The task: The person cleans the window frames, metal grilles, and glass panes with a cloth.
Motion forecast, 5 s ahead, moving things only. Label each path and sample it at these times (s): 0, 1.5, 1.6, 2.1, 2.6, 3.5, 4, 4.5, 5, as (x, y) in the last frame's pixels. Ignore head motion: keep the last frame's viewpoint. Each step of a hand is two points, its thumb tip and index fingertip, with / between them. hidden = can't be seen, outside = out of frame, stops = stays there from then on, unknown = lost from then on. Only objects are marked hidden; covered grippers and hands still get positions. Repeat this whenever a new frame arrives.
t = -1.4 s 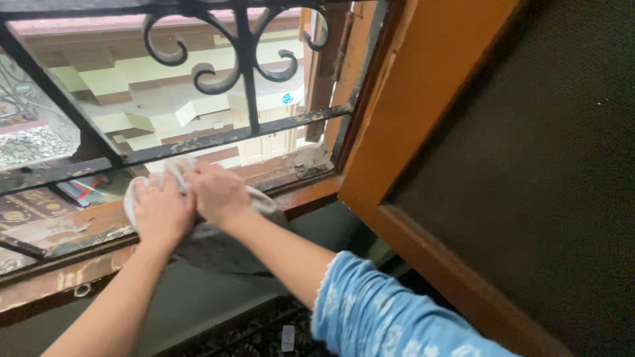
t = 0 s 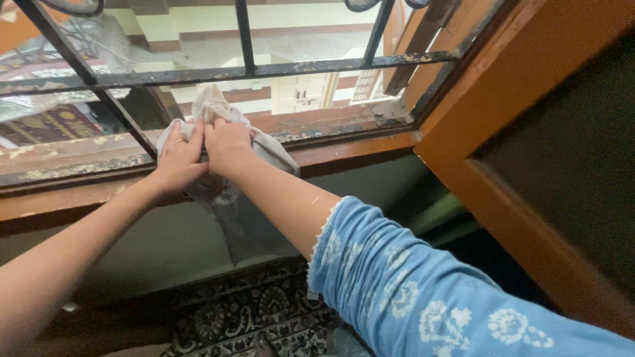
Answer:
off-white cleaning cloth: (226, 183) (239, 202) (202, 198) (131, 206) (145, 194) outside (82, 173) (150, 177) (61, 193)
left hand: (214, 159)/(199, 118) (204, 155)/(187, 167) (173, 168)/(157, 180) (58, 122)/(61, 127) (149, 134)/(148, 119) outside (133, 143)/(124, 119) (179, 131)/(166, 109) (74, 158)/(26, 154)
right hand: (217, 175)/(213, 131) (230, 170)/(218, 159) (211, 184)/(203, 177) (105, 145)/(83, 107) (152, 173)/(158, 141) outside (91, 175)/(81, 149) (141, 170)/(150, 137) (50, 218)/(48, 171)

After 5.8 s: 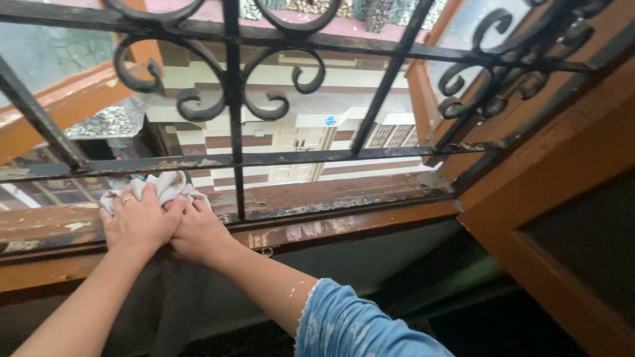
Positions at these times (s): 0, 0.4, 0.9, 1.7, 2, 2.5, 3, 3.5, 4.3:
off-white cleaning cloth: (169, 218) (211, 199) (43, 220) (42, 231) (117, 225) (294, 264) (382, 287) (294, 274) (260, 215)
left hand: (182, 200)/(146, 183) (216, 192)/(193, 171) (75, 231)/(3, 224) (75, 246)/(24, 244) (141, 246)/(96, 237) (303, 248)/(278, 241) (325, 216)/(319, 219) (287, 169)/(280, 165) (273, 209)/(262, 184)
right hand: (167, 241)/(158, 217) (205, 228)/(202, 202) (84, 277)/(50, 249) (100, 294)/(59, 264) (157, 298)/(130, 267) (300, 278)/(291, 264) (391, 263)/(382, 255) (310, 158)/(305, 141) (269, 218)/(267, 193)

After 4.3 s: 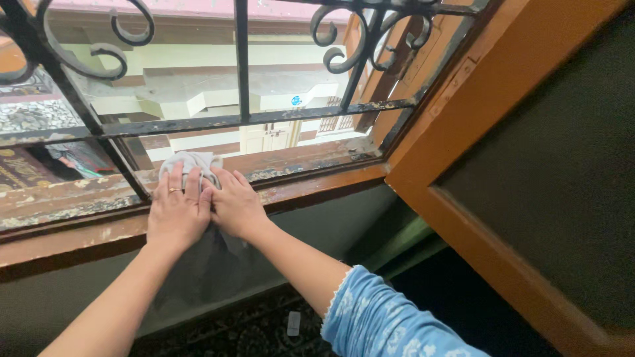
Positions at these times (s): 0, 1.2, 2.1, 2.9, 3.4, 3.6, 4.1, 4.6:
off-white cleaning cloth: (196, 198) (319, 153) (307, 215) outside hidden hidden hidden outside
left hand: (209, 190)/(196, 167) (344, 199)/(326, 151) (269, 158)/(266, 162) unknown
right hand: (205, 199)/(200, 175) (331, 162)/(330, 162) (323, 175)/(311, 151) unknown

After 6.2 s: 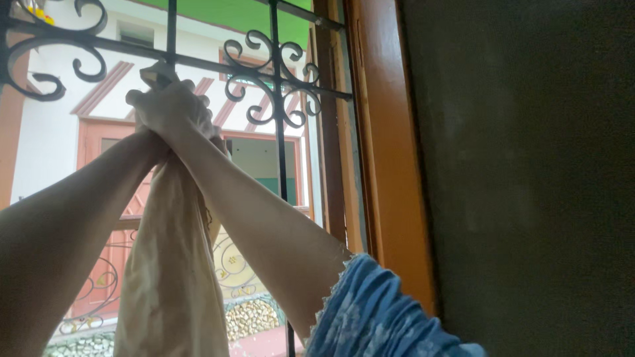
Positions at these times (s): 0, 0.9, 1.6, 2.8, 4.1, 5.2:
off-white cleaning cloth: (174, 228) outside outside outside hidden hidden
left hand: (172, 135)/(180, 104) outside outside unknown
right hand: (130, 103)/(180, 98) outside outside outside unknown

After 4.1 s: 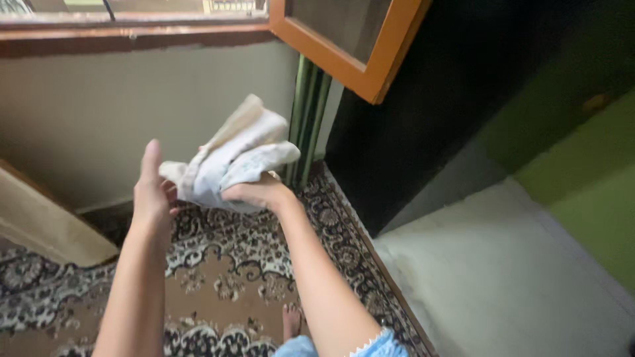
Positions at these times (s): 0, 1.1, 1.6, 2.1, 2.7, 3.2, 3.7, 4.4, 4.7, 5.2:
off-white cleaning cloth: (233, 159) (255, 211) (271, 241) (257, 223) (254, 228) (257, 229) (212, 106) outside outside outside
left hand: (164, 156)/(185, 166) (225, 224)/(219, 237) (265, 264)/(252, 274) (234, 247)/(226, 255) (242, 253)/(235, 262) (212, 247)/(204, 249) (109, 18)/(122, 36) outside outside unknown
right hand: (227, 186)/(228, 171) (259, 185)/(266, 183) (273, 220)/(278, 215) (268, 214)/(271, 210) (264, 212)/(270, 210) (268, 191)/(267, 191) (250, 3)/(253, 6) outside outside unknown

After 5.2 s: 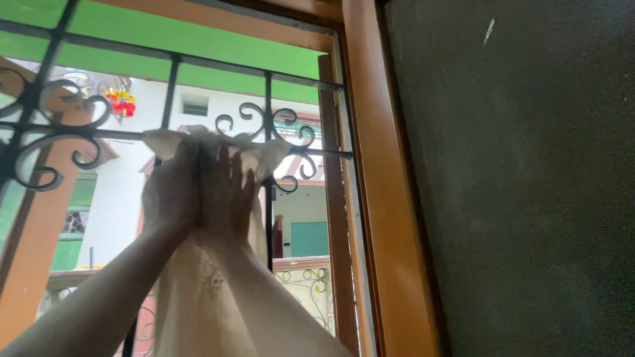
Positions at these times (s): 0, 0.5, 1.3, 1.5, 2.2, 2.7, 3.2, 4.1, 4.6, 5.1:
off-white cleaning cloth: (206, 243) (217, 338) (292, 231) (278, 212) (258, 231) (263, 225) (228, 202) (230, 209) (223, 220) (223, 224)
left hand: (193, 164)/(196, 162) (219, 288)/(223, 273) (247, 134)/(226, 120) (249, 145)/(243, 123) (255, 158)/(247, 161) (245, 146)/(244, 144) (248, 111)/(238, 104) (254, 121)/(239, 125) (249, 134)/(251, 127) (245, 135)/(244, 130)
right hand: (191, 198)/(214, 149) (206, 282)/(225, 249) (256, 136)/(247, 107) (244, 160)/(254, 106) (252, 178)/(271, 146) (269, 155)/(266, 155) (242, 136)/(250, 99) (253, 125)/(255, 121) (260, 140)/(249, 117) (251, 139)/(249, 121)

